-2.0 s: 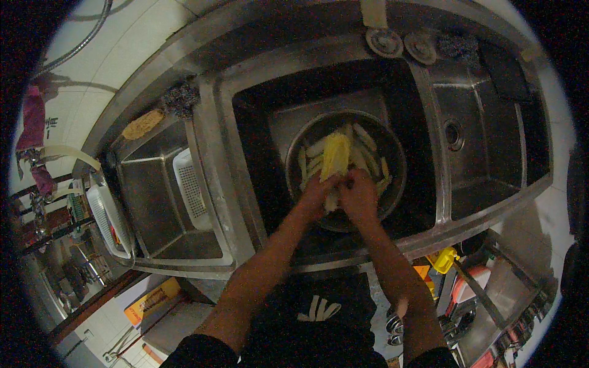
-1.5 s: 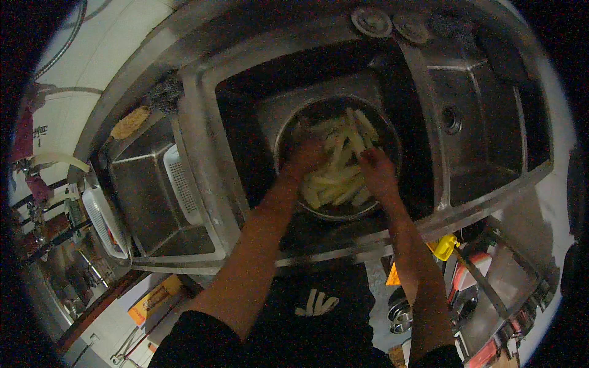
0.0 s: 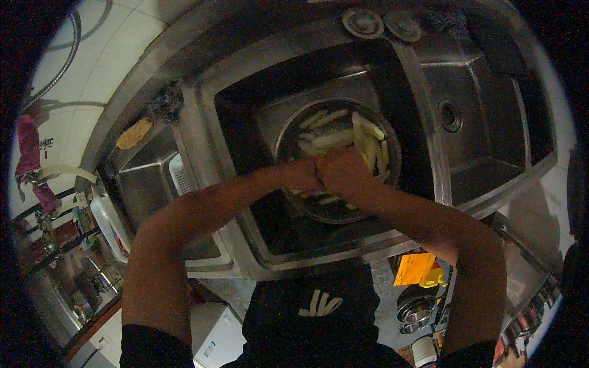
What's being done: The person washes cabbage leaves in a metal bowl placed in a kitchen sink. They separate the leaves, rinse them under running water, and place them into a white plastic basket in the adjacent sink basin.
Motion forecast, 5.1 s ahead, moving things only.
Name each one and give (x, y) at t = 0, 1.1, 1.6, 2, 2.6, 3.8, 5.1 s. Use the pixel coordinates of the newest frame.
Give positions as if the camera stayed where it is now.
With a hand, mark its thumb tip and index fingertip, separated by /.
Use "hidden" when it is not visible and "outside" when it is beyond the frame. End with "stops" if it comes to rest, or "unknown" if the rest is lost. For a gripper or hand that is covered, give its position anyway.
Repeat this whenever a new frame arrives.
bunch of cabbage leaves: (322, 173) (309, 129) (333, 154) (211, 181) (199, 191) hidden hidden
bunch of cabbage leaves: hidden hidden hidden hidden hidden (333, 143) (291, 134)
left hand: (322, 189)/(320, 184) (329, 134)/(318, 129) (344, 154)/(347, 144) (207, 177)/(213, 166) (176, 171)/(171, 164) (318, 152)/(317, 147) (293, 153)/(296, 152)
right hand: (326, 171)/(326, 163) (356, 139)/(353, 150) (352, 138)/(356, 132) (285, 158)/(293, 126) (339, 130)/(341, 115) (378, 157)/(379, 151) (335, 179)/(342, 169)

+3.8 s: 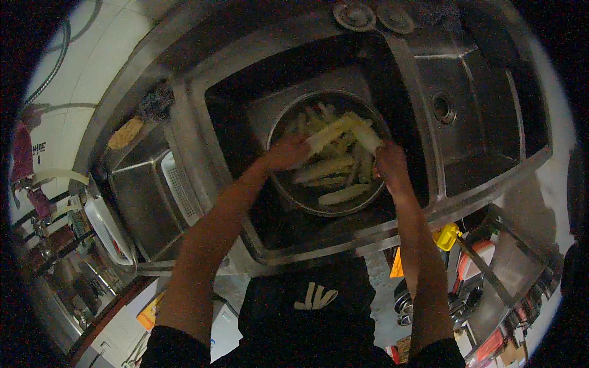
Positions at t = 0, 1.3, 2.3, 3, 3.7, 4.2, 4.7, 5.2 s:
bunch of cabbage leaves: (326, 136) (284, 128) (286, 132) (294, 133) (303, 136) (295, 129) (314, 132) (310, 160)
broad cabbage leaf: hidden hidden hidden hidden (353, 158) (328, 142) (339, 131) (319, 162)
left hand: (311, 146)/(310, 141) (286, 148)/(289, 147) (293, 147)/(297, 142) (305, 148)/(304, 144) (303, 133)/(312, 134) (302, 139)/(304, 134) (317, 146)/(314, 141) (301, 158)/(310, 156)
right hand: (372, 150)/(372, 144) (329, 172)/(336, 162) (363, 145)/(368, 138) (336, 160)/(347, 144) (345, 164)/(357, 157) (335, 165)/(341, 158) (326, 157)/(334, 144) (318, 182)/(322, 179)

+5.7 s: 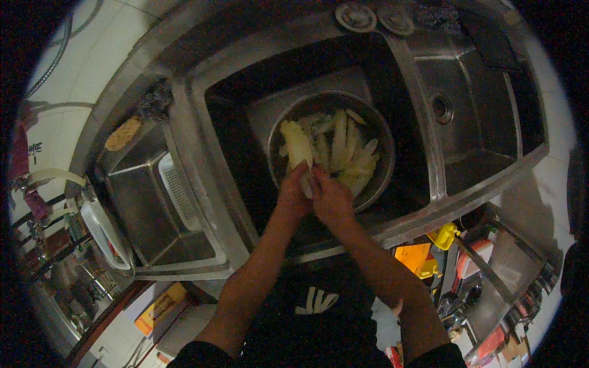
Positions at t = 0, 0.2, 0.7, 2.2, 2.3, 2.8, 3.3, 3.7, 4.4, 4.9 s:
bunch of cabbage leaves: (299, 153) (301, 152) (275, 146) (285, 150) (270, 143) (247, 129) (249, 134) (251, 136) (259, 133) (249, 135)
yellow-tipped cabbage leaf: hidden hidden hidden hidden hidden (354, 144) (350, 140) (307, 138) (346, 143) (348, 139)
left hand: (304, 161)/(312, 163) (299, 157)/(310, 154) (289, 158)/(291, 151) (297, 153)/(301, 153) (284, 149)/(285, 148) (262, 140)/(263, 138) (262, 143)/(263, 142) (266, 145)/(268, 144) (273, 145)/(273, 145) (264, 145)/(264, 143)
right hand: (314, 182)/(318, 171) (315, 178)/(318, 170) (326, 162)/(336, 149) (321, 181)/(325, 169) (342, 180)/(345, 163) (352, 155)/(360, 138) (349, 156)/(349, 138) (304, 150)/(316, 137) (338, 150)/(353, 134) (346, 161)/(350, 143)

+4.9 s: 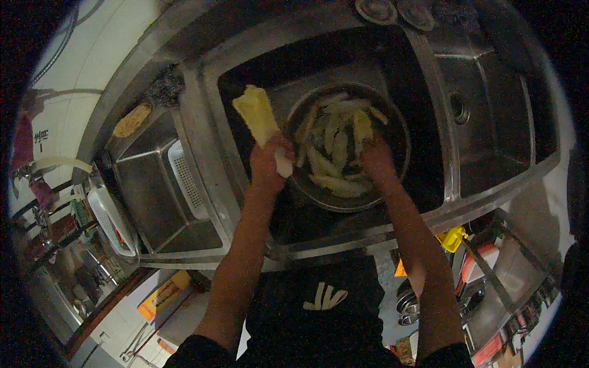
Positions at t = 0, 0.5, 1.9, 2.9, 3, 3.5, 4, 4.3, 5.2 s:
bunch of cabbage leaves: (261, 124) (286, 125) (259, 126) (319, 128) (326, 124) (336, 133) (331, 145) (333, 169) (329, 161)
yellow-tipped cabbage leaf: (363, 133) (374, 145) hidden hidden hidden hidden hidden hidden hidden
left hand: (277, 135)/(277, 133) (288, 132)/(298, 134) (278, 140)/(275, 130) (334, 146)/(329, 137) (337, 145)/(331, 132) (332, 153)/(331, 139) (335, 160)/(336, 140) (344, 183)/(345, 173) (339, 180)/(338, 170)
right hand: (360, 156)/(364, 138) (365, 152)/(364, 146) (345, 172)/(347, 152) (334, 161)/(343, 156) (341, 163)/(350, 152) (359, 149)/(363, 125) (342, 146)/(331, 122) (342, 162)/(336, 149) (341, 159)/(343, 153)

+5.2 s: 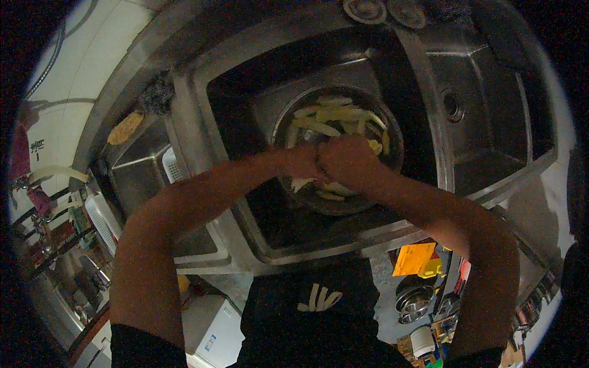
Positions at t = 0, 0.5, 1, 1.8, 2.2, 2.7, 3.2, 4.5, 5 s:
bunch of cabbage leaves: (322, 164) (327, 172) (306, 129) (274, 151) (173, 185) (188, 181) (188, 181) hidden hidden
handful of cabbage pieces: hidden hidden hidden hidden hidden hidden (322, 158) (334, 151) (353, 172)
left hand: (333, 183)/(332, 172) (322, 183)/(322, 170) (322, 140)/(315, 129) (279, 157)/(269, 136) (175, 179)/(175, 171) (175, 178)/(179, 172) (310, 170)/(311, 147) (330, 157)/(322, 131) (342, 175)/(354, 145)
right hand: (334, 161)/(335, 155) (332, 185)/(339, 176) (351, 147)/(350, 148) (276, 149)/(290, 122) (212, 168)/(209, 137) (394, 153)/(396, 142) (336, 172)/(342, 153) (343, 163)/(345, 143) (349, 163)/(345, 159)

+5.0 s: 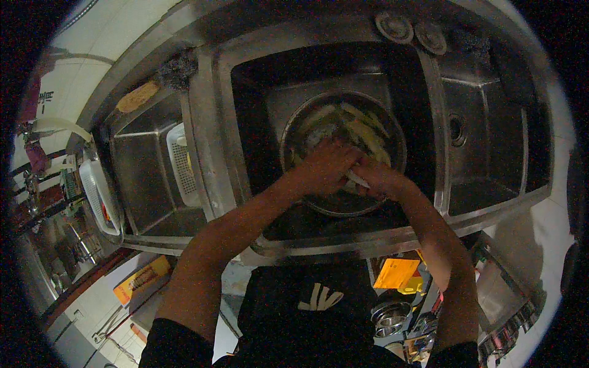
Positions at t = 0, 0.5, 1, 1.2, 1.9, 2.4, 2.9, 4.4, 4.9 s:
handful of cabbage pieces: (354, 178) (339, 179) (348, 176) (319, 145) (184, 149) hidden hidden hidden hidden
handful of cabbage pieces: hidden hidden hidden hidden hidden (325, 153) (316, 151) (327, 163) (309, 147)
small cabbage leaf: hidden hidden hidden hidden hidden (370, 165) (360, 154) hidden hidden
left hand: (343, 178)/(360, 151) (331, 189)/(328, 183) (331, 175)/(326, 171) (334, 136)/(336, 135) (181, 148)/(174, 141) (315, 168)/(321, 157) (318, 167)/(321, 154) (329, 137)/(339, 145) (314, 129)/(318, 130)
right hand: (353, 168)/(348, 164) (349, 196)/(350, 188) (354, 180)/(349, 189) (367, 147)/(365, 142) (335, 194)/(336, 183) (372, 160)/(377, 145) (377, 159)/(378, 154) (331, 166)/(338, 145) (366, 145)/(366, 135)

